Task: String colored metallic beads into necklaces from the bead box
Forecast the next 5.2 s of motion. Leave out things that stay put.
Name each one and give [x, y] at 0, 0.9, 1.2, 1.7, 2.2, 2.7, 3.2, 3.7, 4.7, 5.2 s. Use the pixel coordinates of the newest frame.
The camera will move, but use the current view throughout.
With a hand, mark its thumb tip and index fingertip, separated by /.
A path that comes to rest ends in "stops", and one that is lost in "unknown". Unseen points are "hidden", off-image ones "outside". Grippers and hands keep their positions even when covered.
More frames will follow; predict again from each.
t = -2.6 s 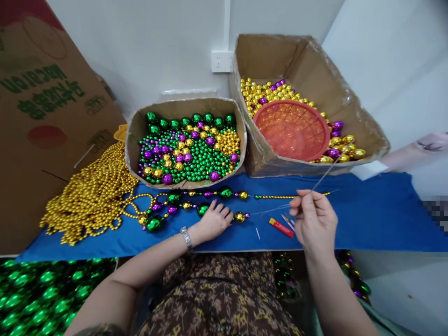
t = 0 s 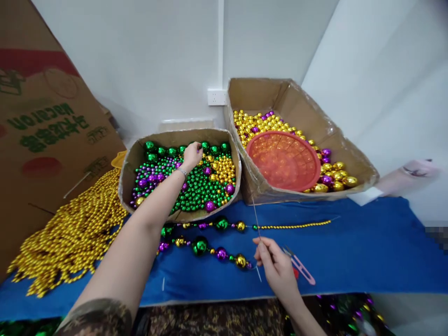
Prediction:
long beading needle: [255, 217] [250, 216] [245, 214] [236, 226] [241, 235] [231, 229] [238, 222] [243, 221] [240, 228] [253, 228]
large green metallic bead: hidden [214, 147] [219, 163] [217, 212] [220, 217] [241, 239] [251, 237] [255, 236] [252, 238] [254, 253]
small gold bead: hidden hidden hidden hidden hidden hidden hidden [225, 178] [235, 220] [250, 230]
left hand: [202, 149]/[201, 145] [222, 153]/[220, 143] [218, 165]/[219, 154] [212, 212]/[219, 198] [218, 224]/[222, 202] [235, 243]/[235, 214] [218, 185]/[221, 184] [226, 180]/[227, 177] [239, 224]/[241, 212] [251, 227]/[249, 228]
right hand: [260, 244]/[253, 242] [258, 237]/[250, 236] [258, 237]/[250, 235] [257, 249]/[248, 244] [260, 254]/[252, 247] [257, 254]/[248, 252] [261, 250]/[255, 251] [264, 249]/[259, 251] [263, 249]/[257, 244] [260, 242]/[255, 230]

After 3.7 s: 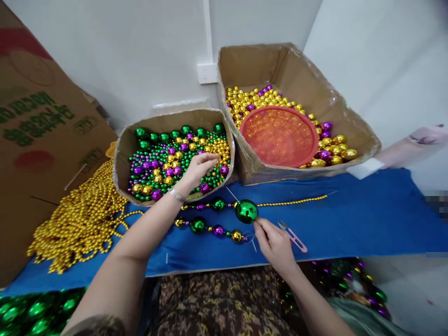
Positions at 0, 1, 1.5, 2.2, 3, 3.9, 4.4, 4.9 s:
long beading needle: [236, 200] [235, 207] [246, 206] [231, 204] [230, 214] [231, 212] [233, 200] [233, 199]
large green metallic bead: [246, 212] [244, 215] [246, 229] stops
purple metallic bead: hidden hidden [207, 189] [208, 181] [210, 187] [221, 199] [242, 211] [243, 212]
small gold bead: [218, 160] [226, 199] [241, 207] hidden hidden hidden hidden hidden
left hand: [219, 161]/[220, 159] [230, 202]/[233, 191] [242, 204]/[241, 205] [209, 175]/[209, 176] [203, 174]/[214, 181] [221, 192]/[220, 192] [214, 175]/[217, 173] [221, 172]/[222, 172]
right hand: [256, 224]/[251, 226] [256, 224]/[251, 220] [253, 218]/[248, 207] [245, 224]/[239, 221] [243, 229]/[236, 225] [242, 226]/[235, 224] [249, 221]/[244, 220] [250, 222]/[245, 220]

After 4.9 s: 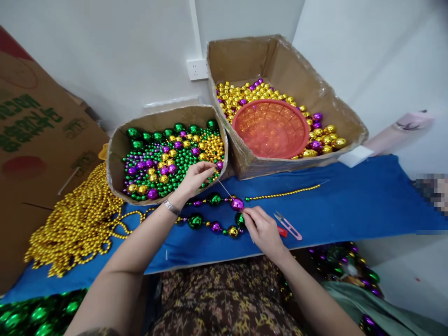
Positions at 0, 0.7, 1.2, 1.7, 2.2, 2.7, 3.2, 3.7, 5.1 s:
green, purple and gold bead necklace: [195, 220] [195, 220] [195, 220] [195, 220] [200, 219] [194, 223] [192, 223] [210, 221] [204, 229]
long beading needle: [228, 193] [225, 194] [227, 195] [229, 194] [251, 201] [253, 202] [264, 202] [315, 199] [326, 229]
large green metallic bead: [240, 220] [240, 220] [240, 220] [240, 220] [246, 219] [239, 225] [232, 231] [234, 226] [227, 227]
purple metallic bead: [237, 204] [234, 205] [235, 205] [239, 204] [251, 207] [246, 207] [241, 207] [236, 207] hidden
small gold bead: [216, 169] [229, 199] [230, 199] [232, 199] hidden hidden hidden hidden hidden
small green bead: hidden [208, 173] [213, 177] [219, 182] hidden hidden hidden hidden hidden
left hand: [215, 167]/[216, 168] [208, 178]/[210, 176] [212, 172]/[215, 174] [222, 181]/[223, 177] [250, 196]/[249, 195] [254, 206]/[257, 208] [257, 204]/[260, 207] [251, 197]/[249, 202] [246, 197]/[239, 205]
right hand: [245, 214]/[240, 213] [242, 214]/[238, 212] [244, 215]/[239, 213] [248, 214]/[243, 211] [253, 210]/[249, 212] [257, 206]/[255, 201] [262, 193]/[262, 194] [334, 176]/[327, 185] [241, 188]/[236, 187]

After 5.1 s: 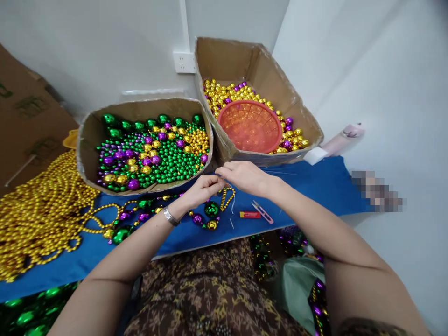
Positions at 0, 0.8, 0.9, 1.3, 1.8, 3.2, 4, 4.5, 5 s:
green, purple and gold bead necklace: [189, 213] [191, 216] [193, 217] [185, 218] [180, 218] [182, 226] [186, 237] [188, 238] [189, 223]
large green metallic bead: [211, 209] [219, 214] [221, 212] [205, 212] [207, 212] [211, 217] [223, 225] [221, 230] [216, 216]
purple metallic bead: hidden hidden hidden [203, 201] [205, 201] [208, 202] [220, 207] [215, 211] [211, 202]
right hand: [224, 177]/[220, 177] [153, 184]/[160, 180] [165, 173]/[169, 172] [226, 187]/[224, 188] [221, 207]/[222, 211] [222, 132]/[225, 140] [196, 60]/[205, 78] outside [193, 173]/[188, 177]

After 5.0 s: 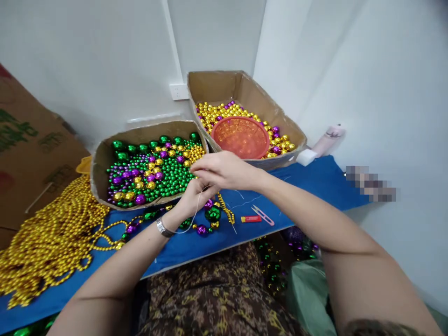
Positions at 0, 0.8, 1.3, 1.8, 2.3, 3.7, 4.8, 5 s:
large green metallic bead: [213, 214] [204, 209] [203, 203] [204, 209] [200, 203] [196, 180] [214, 188] [218, 185]
purple metallic bead: [209, 203] hidden hidden hidden hidden [201, 160] [210, 177] [215, 177]
left hand: [222, 186]/[216, 194] [212, 190]/[224, 184] [213, 189]/[215, 181] [209, 193]/[219, 184] [197, 190]/[197, 194] [195, 114]/[189, 130] [212, 175]/[205, 180] [218, 182]/[215, 187]
right hand: [191, 179]/[187, 183] [211, 192]/[204, 197] [212, 212]/[217, 216] [212, 200]/[205, 198] [218, 191]/[220, 195] [212, 147]/[219, 155] [215, 180]/[223, 181] [212, 191]/[226, 185]

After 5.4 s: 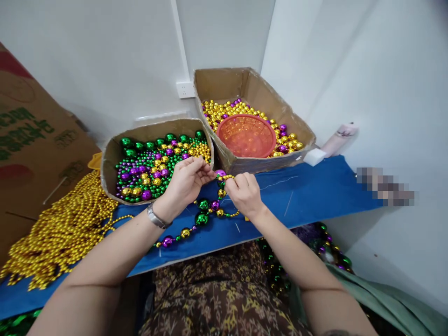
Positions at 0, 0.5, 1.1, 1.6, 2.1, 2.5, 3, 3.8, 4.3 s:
green, purple and gold bead necklace: [202, 218] [199, 218] [201, 220] [199, 224] [196, 226] stops
large green metallic bead: [221, 185] [213, 185] hidden hidden [217, 189] [212, 189] [206, 199] stops
purple metallic bead: [221, 175] [214, 175] [216, 182] [218, 187] [208, 192] [204, 191] [203, 192] [197, 194] [197, 193]
left hand: [208, 157]/[204, 165] [214, 171]/[210, 180] [217, 178]/[211, 184] [216, 186]/[214, 192] [206, 199]/[206, 203] [197, 194]/[198, 201] [196, 193]/[198, 195] [192, 196]/[190, 197] [191, 194]/[194, 199]
right hand: [226, 180]/[229, 189] [222, 182]/[214, 173] [218, 184]/[213, 177] [220, 190]/[217, 186] [209, 193]/[206, 194] [214, 184]/[213, 189] [206, 189]/[206, 194] [198, 188]/[199, 184] [202, 192]/[201, 195]

